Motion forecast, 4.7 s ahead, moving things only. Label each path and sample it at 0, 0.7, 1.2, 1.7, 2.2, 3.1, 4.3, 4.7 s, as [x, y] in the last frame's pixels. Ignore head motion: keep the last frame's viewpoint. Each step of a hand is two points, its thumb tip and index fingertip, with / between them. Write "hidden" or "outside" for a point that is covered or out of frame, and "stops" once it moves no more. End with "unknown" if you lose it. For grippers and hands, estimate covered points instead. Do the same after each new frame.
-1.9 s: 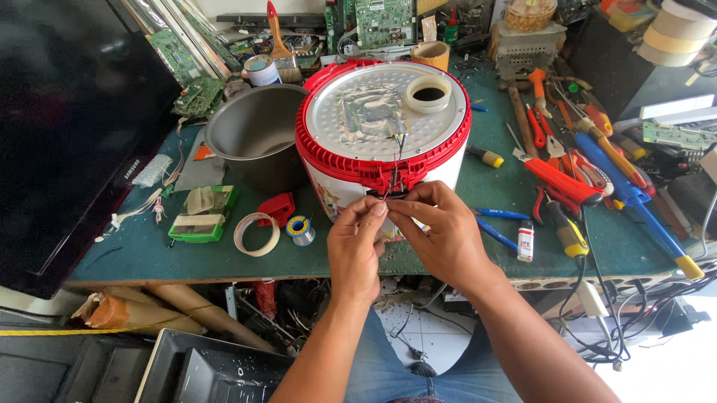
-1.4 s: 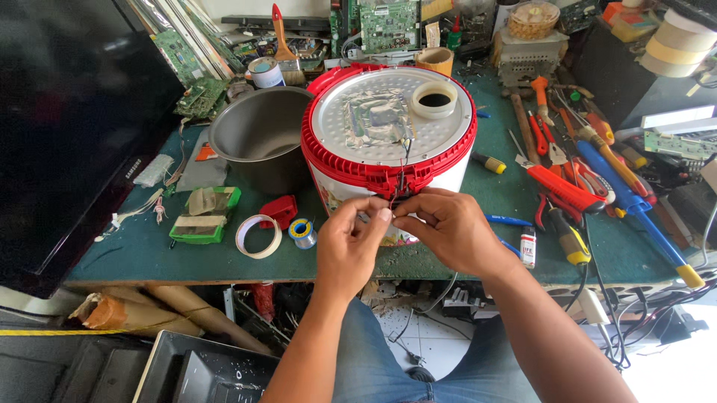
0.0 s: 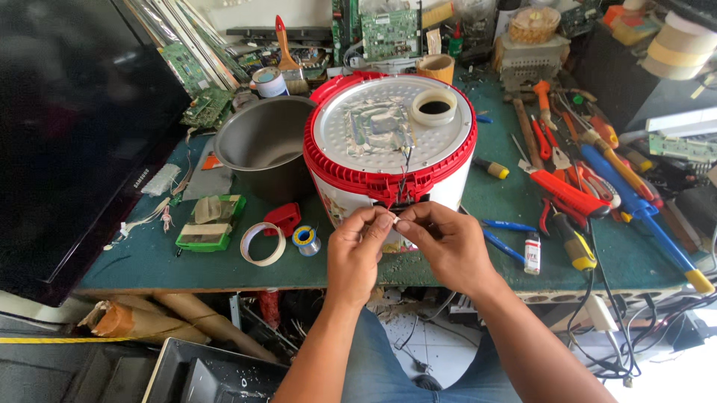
left hand: [386, 218]/[392, 217] [397, 228]/[391, 222] [396, 223]/[391, 219] [390, 215]/[390, 211] [388, 215]/[390, 209] [396, 214]/[395, 213] [406, 212]/[399, 212] [402, 212]/[398, 212]

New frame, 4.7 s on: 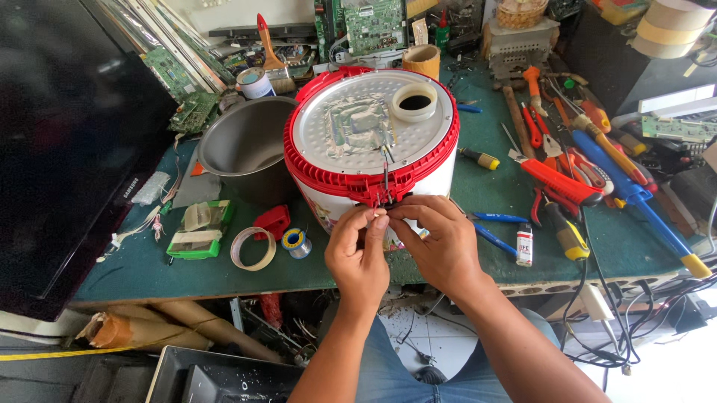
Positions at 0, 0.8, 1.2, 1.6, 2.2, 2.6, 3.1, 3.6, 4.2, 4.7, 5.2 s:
left hand: [382, 213]/[379, 212] [380, 213]/[377, 211] [370, 219]/[370, 214] [375, 219]/[363, 213] [386, 221]/[363, 209] [378, 208]/[369, 204] stops
right hand: [391, 214]/[392, 214] [409, 208]/[408, 204] [387, 186]/[371, 177] [382, 184]/[373, 178] [379, 190]/[376, 188] [378, 193]/[374, 188] [383, 195]/[376, 184] [405, 195]/[406, 181] [399, 198]/[386, 183] [398, 199]/[385, 179] [387, 213]/[389, 202]

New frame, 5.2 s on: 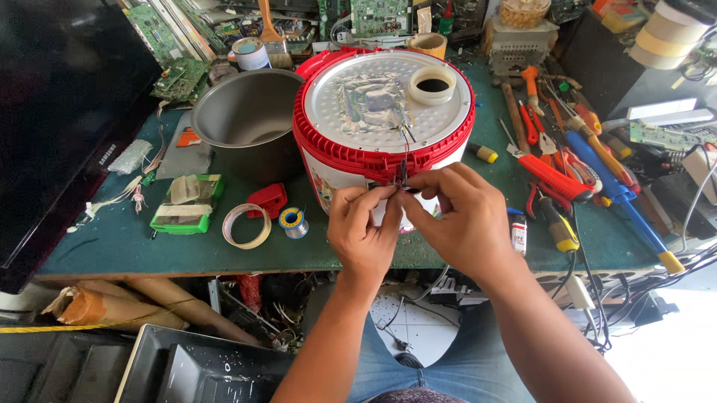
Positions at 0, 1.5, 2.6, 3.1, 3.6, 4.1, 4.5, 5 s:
left hand: [395, 187]/[390, 186] [390, 187]/[392, 183] [397, 203]/[400, 198] [403, 194]/[405, 191] [402, 197]/[405, 189] [396, 202]/[398, 196] [395, 204]/[392, 197] [400, 206]/[395, 200]
right hand: [407, 193]/[412, 182] [403, 194]/[407, 194] [411, 210]/[418, 207] [417, 210]/[425, 208] [420, 208]/[426, 208] [418, 211]/[424, 202] [415, 204]/[419, 199] [417, 204]/[417, 199]

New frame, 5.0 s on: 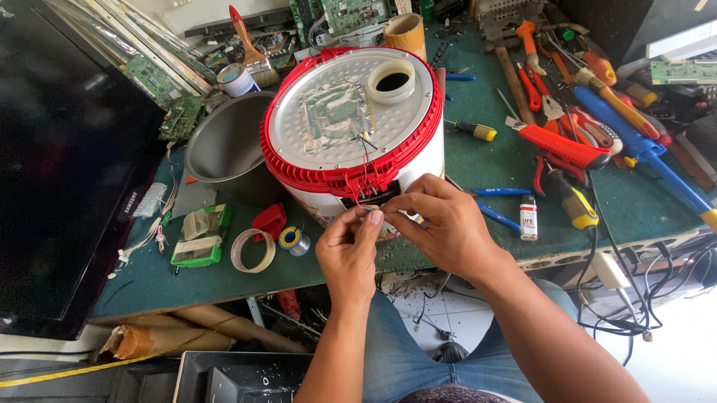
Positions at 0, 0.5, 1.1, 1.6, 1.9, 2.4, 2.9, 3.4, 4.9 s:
white and red lighter: [529, 218] [529, 218] [529, 218] [529, 218] [529, 218] [525, 210] [476, 245] [400, 235] [400, 229]
left hand: [379, 213]/[374, 207] [358, 213]/[359, 205] [367, 209]/[366, 208] [362, 209]/[360, 205] [370, 211]/[374, 205] [364, 208]/[364, 205] [360, 213]/[358, 207] [363, 209]/[361, 205] [365, 211]/[367, 207]
right hand: [387, 212]/[386, 207] [390, 212]/[388, 211] [401, 204]/[396, 204] [415, 231]/[416, 222] [418, 322]/[410, 310] [522, 223]/[535, 198] [486, 243]/[476, 229] [409, 210]/[385, 242] [381, 214]/[374, 206]

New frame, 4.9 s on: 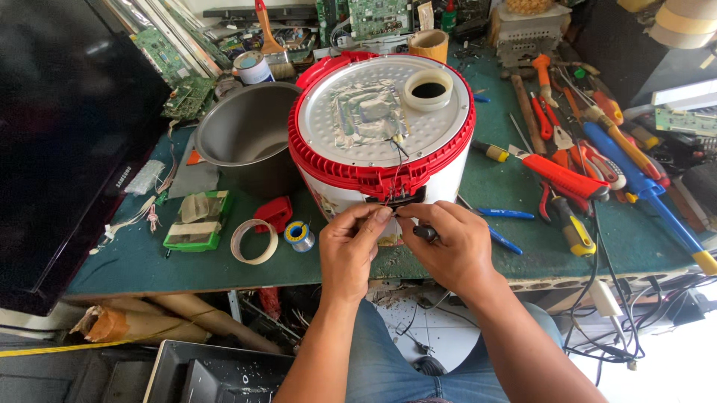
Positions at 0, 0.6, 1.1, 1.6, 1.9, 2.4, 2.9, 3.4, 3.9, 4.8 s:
white and red lighter: [426, 234] [436, 235] [413, 237] [409, 232] [412, 230] [410, 232] [433, 230] [420, 229] [424, 238] [425, 229]
right hand: [405, 217]/[401, 208] [412, 226]/[413, 208] [416, 218]/[395, 245] [417, 216]/[396, 239] [419, 212]/[397, 238] [417, 213]/[396, 239] [398, 228]/[411, 207] [398, 215]/[399, 212] [439, 219]/[407, 241] [406, 214]/[403, 208]

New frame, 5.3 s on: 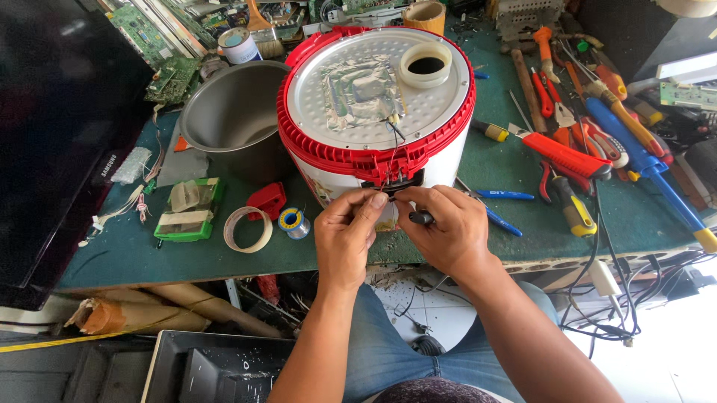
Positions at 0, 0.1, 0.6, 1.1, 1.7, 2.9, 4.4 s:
white and red lighter: [421, 218] [422, 218] [422, 218] [420, 234] [403, 219] stops
right hand: [401, 197]/[398, 195] [400, 197]/[399, 195] [401, 196]/[398, 194] [431, 214]/[400, 237] [407, 204]/[392, 223] stops

